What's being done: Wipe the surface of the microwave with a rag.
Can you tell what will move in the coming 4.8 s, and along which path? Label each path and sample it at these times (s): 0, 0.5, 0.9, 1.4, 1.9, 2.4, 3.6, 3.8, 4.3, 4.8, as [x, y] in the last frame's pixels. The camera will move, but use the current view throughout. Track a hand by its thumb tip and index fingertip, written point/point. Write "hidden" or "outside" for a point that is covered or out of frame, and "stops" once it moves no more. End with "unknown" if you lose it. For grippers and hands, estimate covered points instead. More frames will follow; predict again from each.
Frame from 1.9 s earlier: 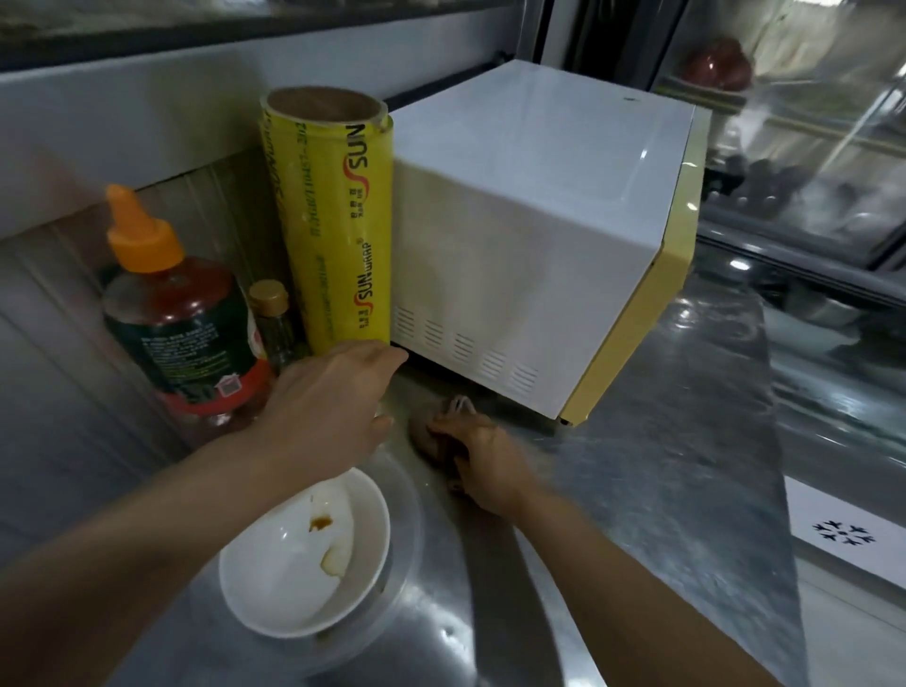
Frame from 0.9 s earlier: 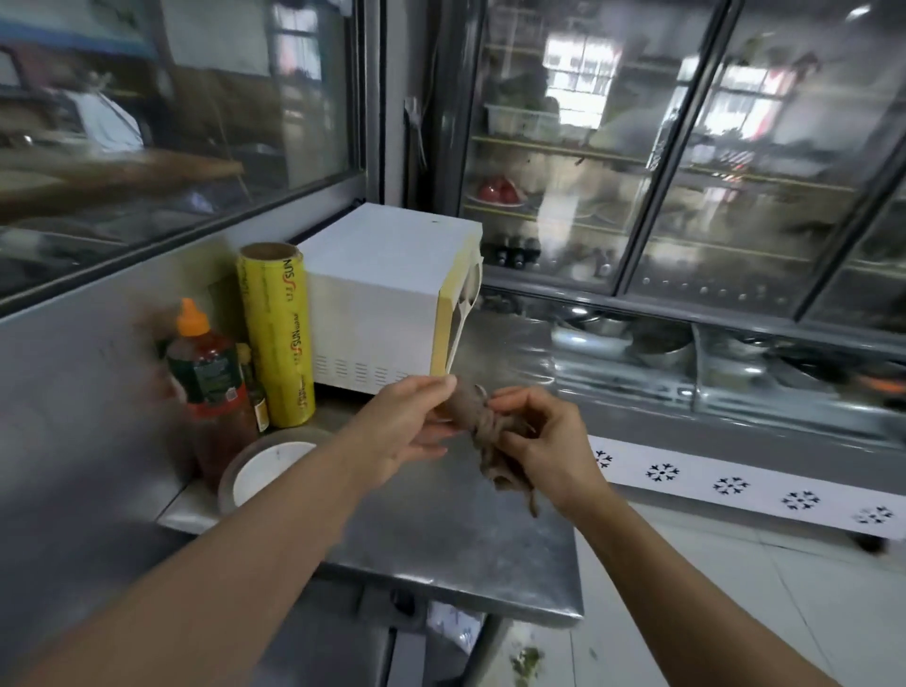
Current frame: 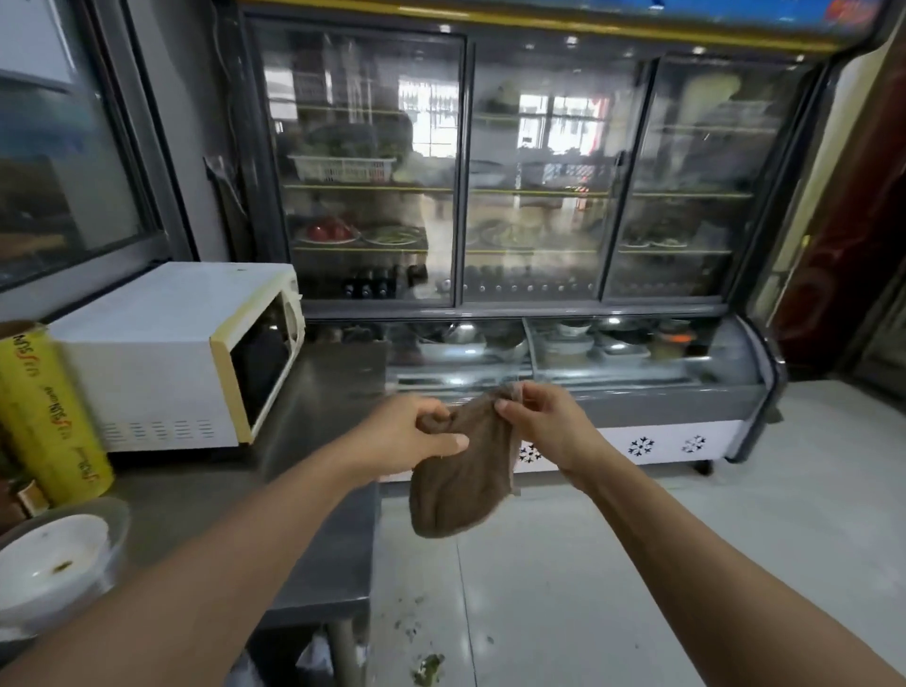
brown rag: [464, 467] [601, 424] [586, 378] [537, 332] [509, 317] [479, 332] [418, 426] [410, 449] [382, 495] [370, 508]
left hand: [469, 442]/[458, 436] [555, 394]/[565, 402] [564, 389]/[567, 355] [519, 332]/[520, 328] [501, 323]/[487, 318] [478, 339]/[459, 338] [425, 439]/[408, 442] [417, 463]/[400, 465] [384, 505]/[369, 507] [372, 517]/[353, 524]
right hand: [494, 403]/[495, 414] [632, 373]/[623, 375] [613, 385]/[597, 353] [559, 326]/[560, 331] [526, 312]/[519, 307] [491, 328]/[475, 319] [421, 420]/[404, 419] [415, 442]/[398, 441] [389, 487]/[372, 487] [377, 498]/[357, 495]

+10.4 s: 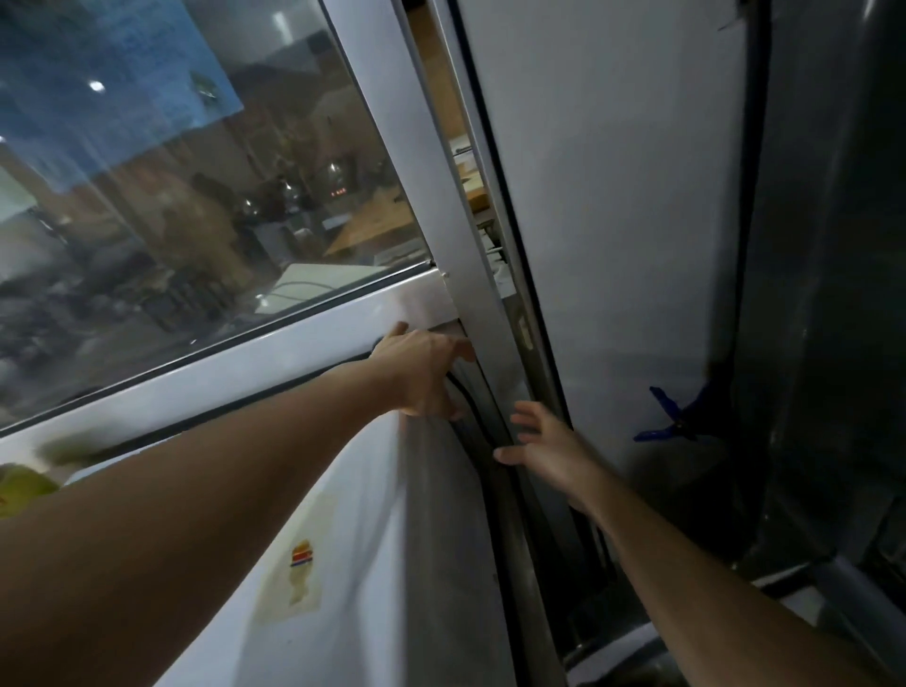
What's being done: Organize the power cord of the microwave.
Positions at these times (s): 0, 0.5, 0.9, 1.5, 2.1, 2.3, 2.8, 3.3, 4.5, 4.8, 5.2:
black microwave power cord: [474, 411] [469, 406] [518, 411] [559, 360] [535, 344] [539, 350] [563, 193] [535, 234] hidden hidden hidden
left hand: [462, 403]/[477, 341] [443, 405]/[458, 347] [471, 406]/[486, 338] [504, 354]/[523, 318] [455, 294]/[459, 300] [427, 275]/[435, 279] [446, 221]/[455, 203] [452, 175]/[454, 175] [672, 561]/[610, 262] [800, 509]/[756, 381] [480, 283]/[471, 286]
right hand: [493, 452]/[511, 404] [478, 475]/[486, 438] [539, 469]/[533, 439] [563, 399]/[538, 357] [563, 385]/[562, 322] [568, 421]/[555, 403] [604, 246]/[615, 284] [564, 305]/[560, 250] unknown

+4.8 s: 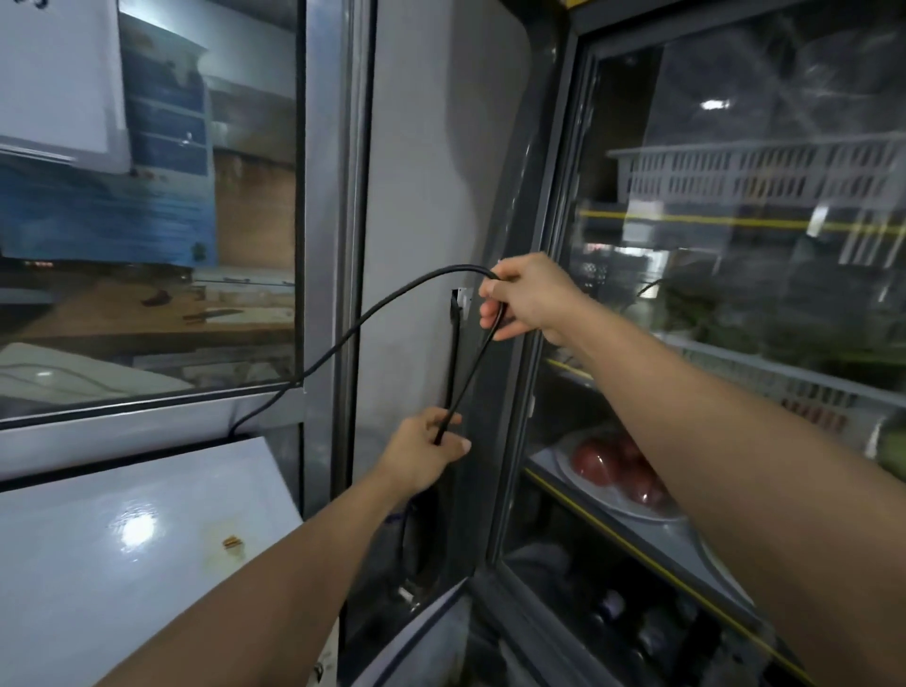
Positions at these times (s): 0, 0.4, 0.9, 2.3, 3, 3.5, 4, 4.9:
black microwave power cord: [474, 269] [477, 252] [464, 276] [405, 382] [376, 414] [335, 399] [345, 400] [335, 424]
left hand: [463, 446]/[457, 426] [403, 395]/[403, 395] [340, 364]/[327, 345] [340, 364]/[343, 363] [316, 387]/[319, 383] [314, 387]/[317, 384] [273, 397]/[264, 394] [264, 406]/[266, 399]
right hand: [489, 284]/[483, 296] [491, 263]/[486, 271] [492, 293]/[484, 297] [408, 340]/[400, 339] [409, 384]/[402, 358] [329, 407]/[342, 398] [346, 404]/[346, 414] [335, 438]/[348, 449]

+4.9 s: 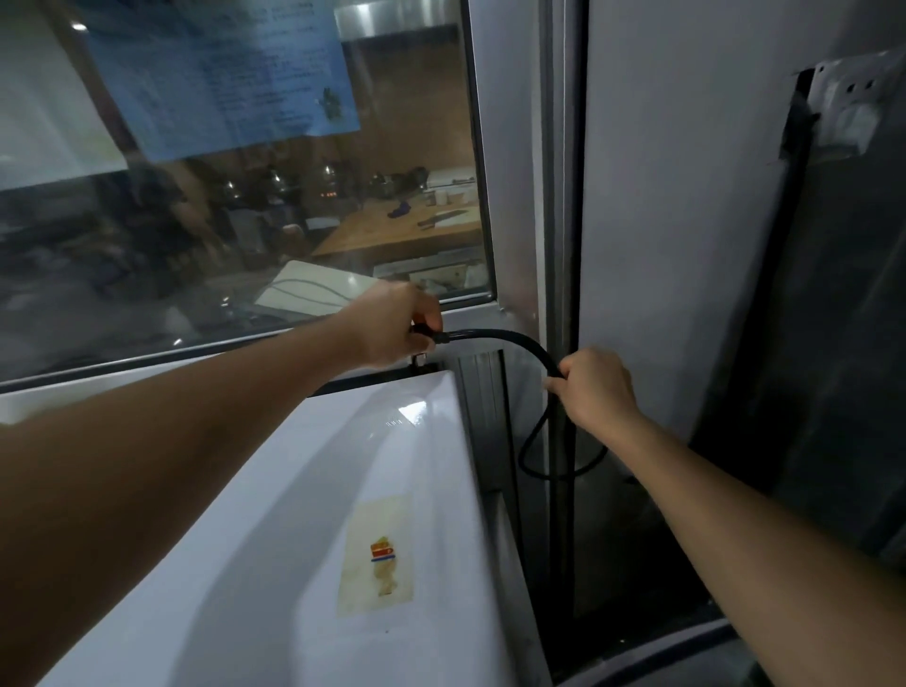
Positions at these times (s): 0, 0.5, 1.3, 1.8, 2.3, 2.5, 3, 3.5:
black microwave power cord: [542, 360] [511, 361] [486, 371] [487, 378] [494, 380] [495, 382] [495, 380] [483, 367]
left hand: [436, 334]/[441, 322] [418, 330]/[429, 324] [402, 352]/[407, 347] [384, 357]/[390, 354] [378, 354]/[390, 349] [377, 354]/[391, 350] [363, 357]/[382, 349] [370, 374]/[375, 357]
right hand: [545, 376]/[565, 395] [499, 385]/[511, 394] [492, 442]/[482, 435] [503, 459]/[490, 440] [493, 470]/[496, 438] [491, 473]/[501, 438] [490, 466]/[510, 423] [489, 422]/[506, 381]

